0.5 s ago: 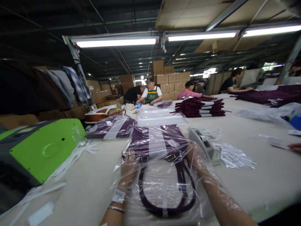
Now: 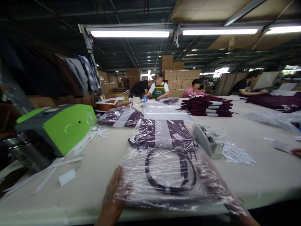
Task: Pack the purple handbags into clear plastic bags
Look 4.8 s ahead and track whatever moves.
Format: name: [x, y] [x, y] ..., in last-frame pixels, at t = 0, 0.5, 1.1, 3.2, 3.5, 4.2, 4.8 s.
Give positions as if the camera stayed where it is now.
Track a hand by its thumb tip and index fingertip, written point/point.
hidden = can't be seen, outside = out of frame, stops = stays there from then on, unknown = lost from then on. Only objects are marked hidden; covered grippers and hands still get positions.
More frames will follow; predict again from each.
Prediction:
purple handbag with grey stripe: [163, 136] [163, 136] [162, 135] [163, 128] [163, 132] [161, 130] [161, 133]
clear plastic bag: [167, 160] [163, 157] [163, 153] [161, 145] [160, 153] [158, 153] [159, 156]
left hand: [126, 182]/[122, 167] [103, 189]/[105, 176] [136, 138]/[130, 137] [187, 129]/[186, 134] [140, 131]/[136, 128] [142, 144]/[139, 145] [127, 159]/[124, 163]

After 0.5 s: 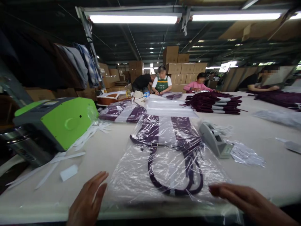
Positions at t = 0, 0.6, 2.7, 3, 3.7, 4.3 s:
purple handbag with grey stripe: [166, 133] [166, 133] [169, 126] [167, 130] [166, 128] [167, 131]
clear plastic bag: [168, 157] [167, 151] [165, 143] [164, 151] [162, 151] [164, 154]
left hand: [105, 188]/[108, 175] [139, 135]/[132, 133] [195, 127]/[193, 133] [144, 128]/[139, 124] [145, 142]/[142, 142] [130, 157]/[127, 161]

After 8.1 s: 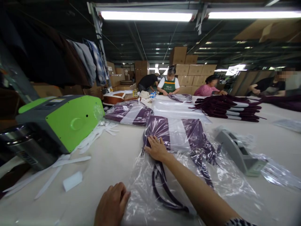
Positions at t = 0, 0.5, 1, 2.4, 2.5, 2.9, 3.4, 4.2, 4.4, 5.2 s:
clear plastic bag: [183, 163] [182, 165] [195, 175] [193, 176] [191, 176] [195, 178] [198, 174] [196, 170] [196, 170] [204, 168]
left hand: [125, 191]/[123, 198] [123, 194]/[122, 188] [137, 214]/[140, 186] [142, 205]/[145, 209] [139, 204]/[140, 205] [142, 206]/[141, 210] [168, 170]/[161, 170] [151, 158]/[147, 162] [151, 154]/[148, 159] [176, 158]/[174, 157]
right hand: [146, 145]/[149, 136] [150, 157]/[147, 150] outside/[148, 219] [154, 196]/[160, 196] [156, 197]/[164, 195] [164, 178]/[169, 184] [173, 152]/[164, 157] [180, 157]/[182, 160] [181, 156]/[181, 159] [185, 153]/[184, 156]

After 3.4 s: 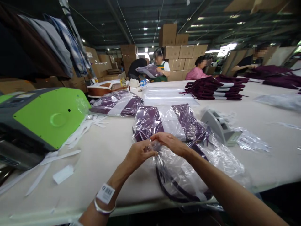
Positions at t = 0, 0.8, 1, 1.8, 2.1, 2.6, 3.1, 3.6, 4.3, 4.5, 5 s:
clear plastic bag: [180, 151] [181, 148] [181, 148] [186, 145] [190, 145] [186, 150] [183, 150] stops
left hand: [155, 152]/[148, 153] [141, 143]/[137, 147] [139, 140]/[137, 145] [162, 140]/[161, 140] [155, 139]/[155, 144] [162, 138]/[160, 144] [160, 137]/[158, 140] stops
right hand: [157, 135]/[151, 140] [168, 139]/[170, 141] [169, 138]/[169, 141] [170, 134]/[170, 137] [170, 133]/[156, 143] [170, 183]/[165, 165] [185, 153]/[183, 150] [169, 137]/[170, 137] [239, 129]/[238, 134] [235, 127]/[234, 132] [247, 131]/[246, 135]

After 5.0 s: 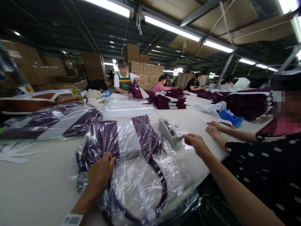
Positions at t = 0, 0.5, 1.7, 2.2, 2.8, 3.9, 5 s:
purple handbag with grey stripe: [127, 139] [127, 139] [127, 139] [127, 139] [127, 139] [128, 149] [115, 158]
clear plastic bag: [134, 167] [134, 166] [131, 166] [131, 166] [130, 164] [119, 176] [107, 186]
left hand: [113, 157]/[110, 162] [113, 158]/[110, 159] [114, 158]/[110, 158] [113, 158]/[110, 159] [100, 155]/[94, 146] [94, 147]/[98, 139] outside
right hand: [182, 136]/[183, 139] [162, 147]/[164, 150] [118, 155]/[125, 139] [134, 143]/[140, 131] [150, 139]/[153, 139] [145, 130]/[149, 127] outside/[99, 207]

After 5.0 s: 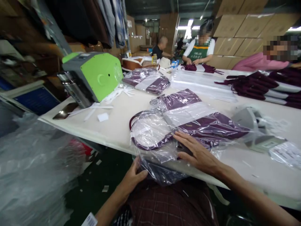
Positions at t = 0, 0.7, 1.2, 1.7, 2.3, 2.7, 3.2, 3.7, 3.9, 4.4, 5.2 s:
purple handbag with grey stripe: [190, 116] [190, 116] [190, 116] [184, 115] [180, 114] [180, 115] [183, 112] [182, 115] stops
clear plastic bag: [179, 129] [175, 136] [172, 132] [168, 128] [163, 124] [163, 125] [167, 124] [166, 127] [165, 127] [162, 127] [168, 127]
left hand: [145, 169]/[144, 159] [144, 175]/[147, 172] [123, 135]/[124, 134] [130, 120]/[133, 122] [136, 122]/[139, 124] [131, 129]/[133, 129] [134, 131]/[134, 135] [124, 131]/[127, 138] [119, 129]/[127, 137] [128, 133]/[128, 139] [127, 144]/[129, 150]
right hand: [178, 152]/[173, 136] [166, 177]/[159, 147] [160, 178]/[151, 175] [156, 144]/[151, 138] [141, 120]/[128, 118] [136, 122]/[131, 125] [138, 118]/[133, 121] [137, 129]/[132, 131] [133, 127]/[130, 132] [128, 129]/[124, 124] [127, 127]/[127, 126]

